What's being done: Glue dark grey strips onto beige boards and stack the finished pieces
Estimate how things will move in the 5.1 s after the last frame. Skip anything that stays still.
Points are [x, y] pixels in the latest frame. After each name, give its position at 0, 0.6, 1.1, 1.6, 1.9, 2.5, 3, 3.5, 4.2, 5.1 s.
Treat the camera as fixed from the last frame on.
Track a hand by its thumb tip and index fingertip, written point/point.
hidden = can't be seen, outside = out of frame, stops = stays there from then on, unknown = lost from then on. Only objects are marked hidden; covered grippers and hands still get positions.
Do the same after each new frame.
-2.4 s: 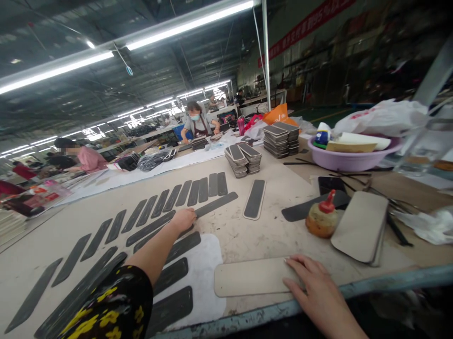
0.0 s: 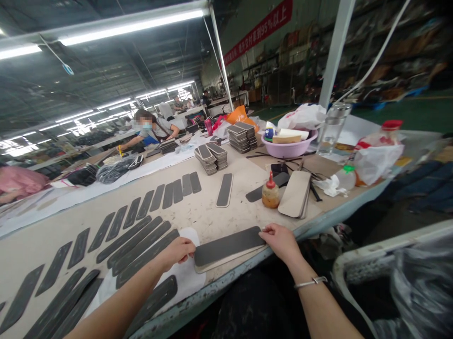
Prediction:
left hand: [193, 250]/[192, 254] [200, 251]/[196, 257] [201, 255]/[196, 259] [200, 257]/[196, 258] stops

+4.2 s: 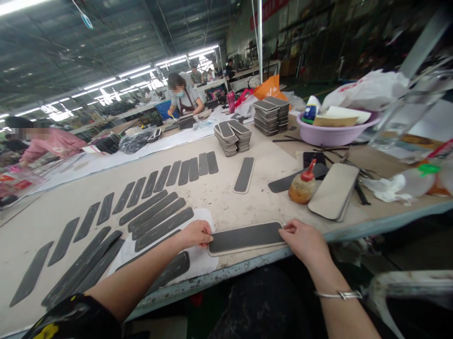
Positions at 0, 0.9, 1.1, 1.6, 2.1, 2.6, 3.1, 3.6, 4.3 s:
beige board: [247, 239] [247, 239] [247, 239] [247, 239] [247, 239] [247, 239] [247, 239] [247, 239] [254, 248]
dark grey strip: [247, 237] [247, 239] [246, 239] [246, 239] [246, 239] [246, 239] [246, 239] [246, 239] [254, 247]
left hand: [213, 240]/[209, 236] [212, 240]/[209, 237] [212, 240]/[209, 236] [213, 240]/[209, 236] [206, 230]/[206, 227] [229, 273]/[230, 238] unknown
right hand: [283, 231]/[286, 233] [290, 226]/[289, 229] [256, 243]/[250, 227] [258, 244]/[262, 221] [263, 239]/[268, 218] unknown

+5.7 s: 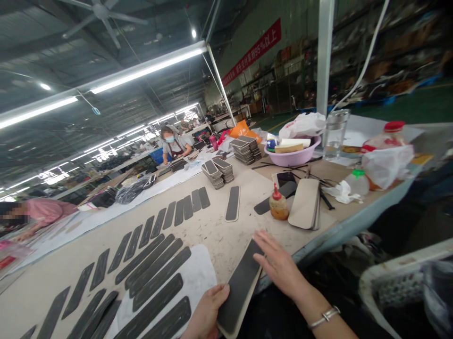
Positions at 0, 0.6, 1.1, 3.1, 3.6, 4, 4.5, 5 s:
beige board: [242, 285] [238, 280] [219, 208] [230, 202] stops
dark grey strip: [241, 284] [237, 279] [218, 206] [230, 202] stops
beige board: [304, 202] [304, 202] [304, 202] [266, 247] [246, 264] [241, 265] stops
left hand: [232, 284]/[238, 289] [228, 281]/[233, 290] [214, 199]/[215, 200] [255, 247]/[255, 242] [230, 268]/[234, 257] [205, 265]/[209, 263] [199, 220]/[197, 218] [206, 212]/[204, 209]

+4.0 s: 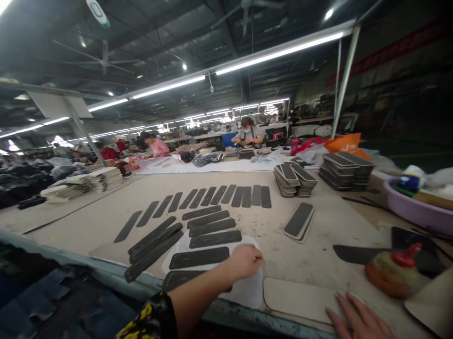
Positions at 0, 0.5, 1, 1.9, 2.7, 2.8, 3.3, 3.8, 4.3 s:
dark grey strip: [266, 197] [266, 197] [266, 197] [274, 211] [279, 262] [276, 258] [278, 262] [284, 265] [299, 284]
left hand: [261, 261]/[263, 262] [261, 215]/[258, 212] [267, 211]/[265, 207] [269, 212]/[267, 214] [265, 255]/[257, 248] [266, 254]/[257, 247] [263, 256]/[252, 249] [261, 258]/[252, 253] [265, 269]/[258, 265]

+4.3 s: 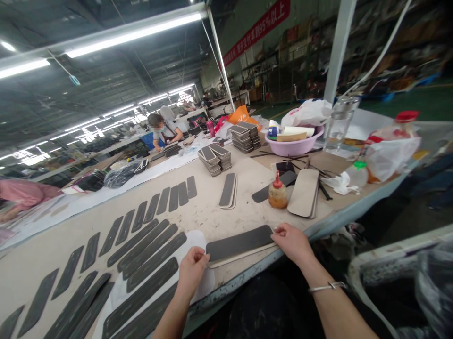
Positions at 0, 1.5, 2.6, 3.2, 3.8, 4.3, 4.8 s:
left hand: [208, 255]/[203, 255] [209, 269]/[214, 262] [206, 262]/[207, 254] [207, 254]/[211, 254] [206, 254]/[210, 250] stops
right hand: [275, 236]/[275, 235] [275, 238]/[274, 236] [273, 237]/[277, 236] [273, 237]/[275, 236] [274, 238]/[274, 237] [275, 237]/[276, 238] [208, 285]/[208, 252]

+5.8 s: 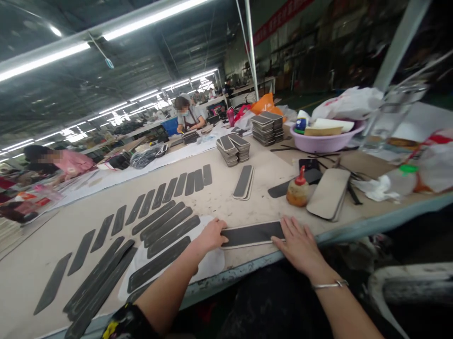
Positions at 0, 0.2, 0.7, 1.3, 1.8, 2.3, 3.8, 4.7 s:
beige board: [253, 235] [256, 235] [261, 239] [264, 248] [267, 247] [270, 249] [270, 253] [245, 165]
dark grey strip: [253, 234] [256, 234] [261, 238] [263, 247] [267, 246] [269, 248] [269, 252] [245, 164]
left hand: [227, 242]/[228, 232] [226, 241]/[227, 232] [234, 244]/[233, 239] [238, 255]/[238, 250] [245, 263]/[247, 259] [245, 262]/[247, 262] [252, 262]/[250, 269] [233, 167]/[234, 169]
right hand: [276, 236]/[282, 220] [279, 230]/[288, 215] [294, 217]/[289, 215] [292, 217]/[288, 220] [292, 217]/[291, 222] [295, 216]/[288, 217] [294, 216]/[290, 221] [287, 218]/[284, 215]

